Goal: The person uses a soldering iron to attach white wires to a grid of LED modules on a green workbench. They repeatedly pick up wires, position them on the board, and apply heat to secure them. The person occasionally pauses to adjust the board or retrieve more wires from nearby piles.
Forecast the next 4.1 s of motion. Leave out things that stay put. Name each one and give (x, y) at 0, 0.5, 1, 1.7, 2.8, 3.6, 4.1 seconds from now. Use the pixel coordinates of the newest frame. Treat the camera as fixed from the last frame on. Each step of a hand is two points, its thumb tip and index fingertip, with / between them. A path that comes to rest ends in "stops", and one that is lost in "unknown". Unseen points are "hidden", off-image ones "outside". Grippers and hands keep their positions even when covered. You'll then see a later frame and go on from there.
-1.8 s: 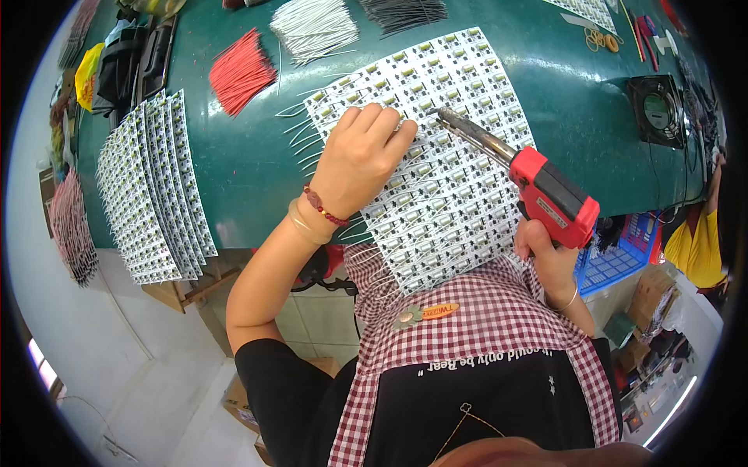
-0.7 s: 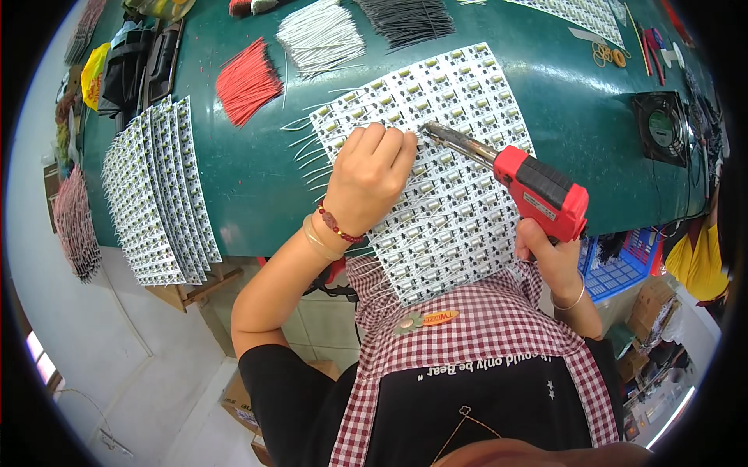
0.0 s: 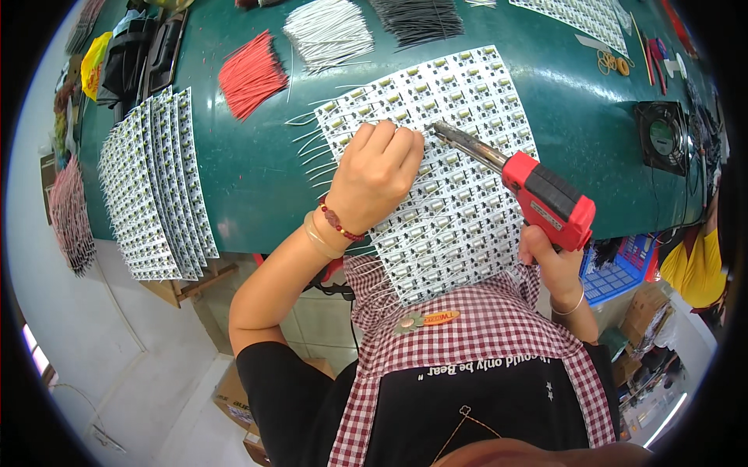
red and black soldering gun: (528, 183) (544, 177) (537, 174) (524, 180) (531, 149) (525, 159) (542, 150)
left hand: (405, 156)/(418, 137) (406, 157)/(417, 138) (393, 142)/(412, 125) (393, 141)/(412, 127) (398, 137)/(406, 125) stops
right hand: (523, 227)/(524, 216) (539, 224)/(535, 202) (528, 225)/(531, 209) (513, 227)/(520, 207) (530, 197)/(531, 173) (522, 212)/(527, 186) (536, 202)/(540, 183)

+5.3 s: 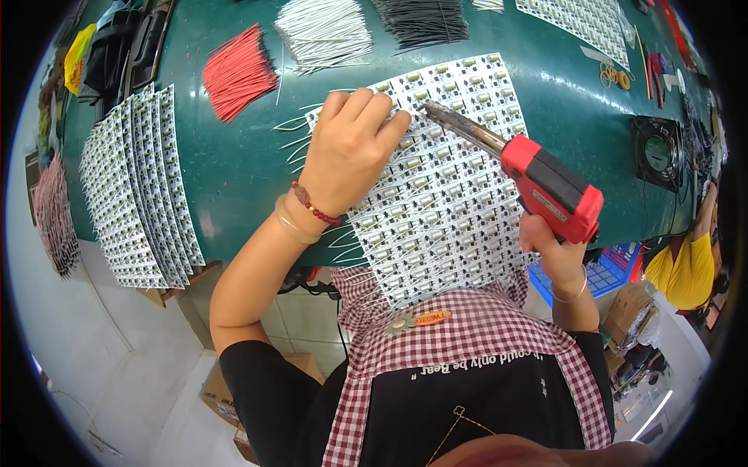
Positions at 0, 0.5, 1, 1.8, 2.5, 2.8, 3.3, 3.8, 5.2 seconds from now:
red and black soldering gun: (529, 168) (542, 162) (547, 131) (523, 147) (533, 140) (526, 145) (537, 148) (543, 145) (522, 124)
left hand: (384, 131)/(405, 117) (384, 130)/(404, 118) (380, 120)/(392, 107) (383, 129)/(400, 113) (375, 125)/(388, 110) (375, 118)/(395, 108) (376, 123)/(397, 111) (376, 121)/(394, 110) (372, 121)/(387, 104)
right hand: (514, 223)/(520, 197) (530, 216)/(533, 195) (550, 179)/(535, 156) (520, 198)/(525, 172) (529, 195)/(531, 173) (522, 199)/(525, 174) (530, 206)/(532, 183) (544, 192)/(533, 173) (527, 173)/(526, 172)

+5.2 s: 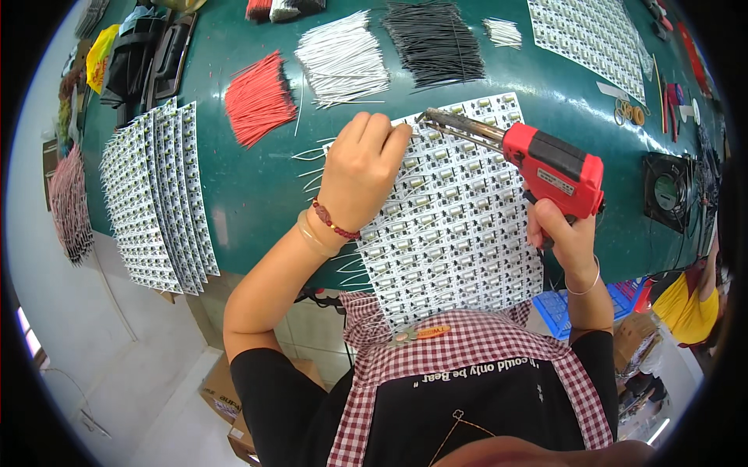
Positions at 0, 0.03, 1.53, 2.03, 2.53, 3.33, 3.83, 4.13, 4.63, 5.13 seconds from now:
red and black soldering gun: (532, 154) (531, 154) (519, 162) (536, 156) (538, 150) (516, 157) (519, 158) (529, 152) (523, 155) (532, 149)
left hand: (390, 144)/(404, 129) (390, 144)/(404, 129) (391, 145)/(407, 128) (393, 142)/(406, 127) (379, 125)/(393, 112) (384, 130)/(397, 115) (387, 129)/(403, 113) stops
right hand: (532, 202)/(532, 200) (531, 203)/(531, 200) (514, 212)/(518, 188) (534, 203)/(533, 198) (535, 199)/(534, 200) (513, 206)/(514, 191) (513, 208)/(516, 195) (529, 198)/(520, 199) (516, 203)/(517, 198) (524, 196)/(522, 203)

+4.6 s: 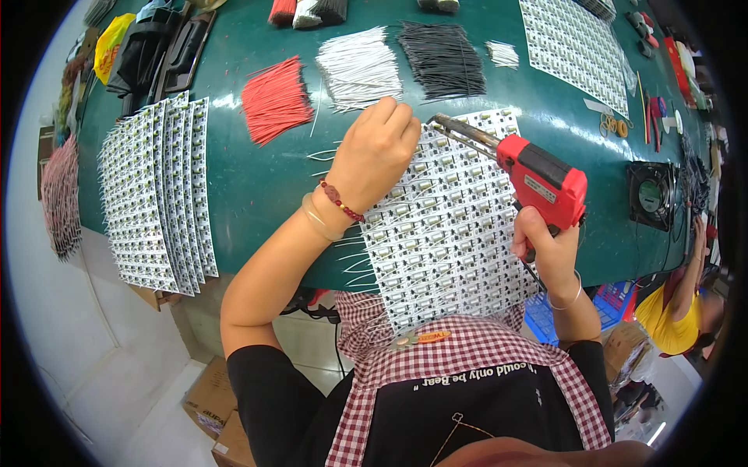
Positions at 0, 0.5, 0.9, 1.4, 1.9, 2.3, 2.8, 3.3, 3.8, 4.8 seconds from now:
red and black soldering gun: (524, 167) (532, 161) (549, 165) (607, 222) (554, 253) (555, 272) (530, 278) (523, 270) (535, 264) (532, 264)
small bunch of white wires: hidden hidden hidden (413, 171) (505, 296) (502, 312) (496, 311) (495, 305) (498, 299) (504, 294)
left hand: (403, 139)/(414, 124) (403, 137)/(413, 124) (402, 138)/(409, 125) (397, 172)/(408, 167) (503, 295)/(505, 292) (494, 307)/(496, 302) (493, 315)/(494, 311) (489, 301)/(494, 299) (489, 299)/(494, 294) (498, 304)/(500, 300)
right hand: (518, 210)/(518, 207) (525, 203)/(523, 211) (546, 205)/(534, 190) (583, 257)/(577, 231) (513, 297)/(524, 285) (514, 314)/(520, 303) (500, 314)/(509, 303) (501, 310)/(508, 298) (508, 306)/(511, 295) (505, 299)/(513, 290)

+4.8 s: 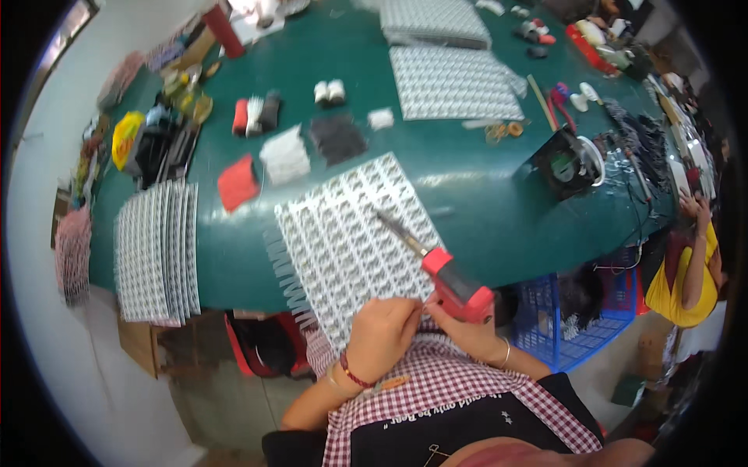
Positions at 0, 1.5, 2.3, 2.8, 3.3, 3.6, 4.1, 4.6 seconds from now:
red and black soldering gun: (444, 272) (545, 233) (445, 236) (451, 265) (522, 279) (531, 258) (504, 266) (506, 263)
small bunch of white wires: (424, 304) (483, 264) (418, 275) (422, 315) (412, 325) (412, 308) (388, 303) (379, 321)
left hand: (420, 313)/(419, 308) (290, 178)/(283, 168) (401, 278)/(404, 267) (413, 317)/(414, 312) (403, 325)/(402, 322) (400, 305)/(399, 304) (387, 306)/(388, 305) (369, 319)/(370, 318)
right hand: (429, 309)/(434, 299) (499, 266)/(516, 244) (435, 277)/(442, 260) (427, 315)/(433, 293) (500, 310)/(498, 283) (517, 283)/(507, 260) (490, 290)/(480, 268) (491, 290)/(483, 263)

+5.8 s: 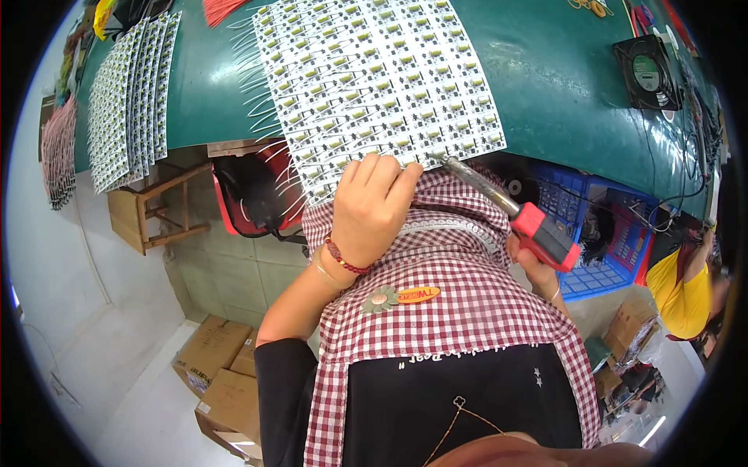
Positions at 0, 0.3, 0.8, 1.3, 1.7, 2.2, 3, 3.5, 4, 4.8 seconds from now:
red and black soldering gun: (535, 226) (531, 228) (539, 230) (545, 229) (533, 231) (534, 235) (529, 234) (530, 241) (536, 245) (530, 246)
left hand: (404, 177)/(415, 168) (405, 179)/(415, 170) (406, 178)/(417, 170) (405, 178)/(410, 171) (394, 166)/(413, 161) (396, 167)/(413, 160) (400, 168)/(414, 158) (401, 168)/(415, 158) (405, 169)/(419, 159) (407, 166)/(419, 157)
right hand: (507, 251)/(511, 241) (508, 254)/(511, 242) (508, 256)/(510, 246) (522, 259)/(516, 224) (505, 259)/(506, 253) (503, 265)/(503, 255) (499, 259)/(502, 251) (499, 271)/(502, 253) (503, 275)/(507, 259) (504, 266)/(508, 254)

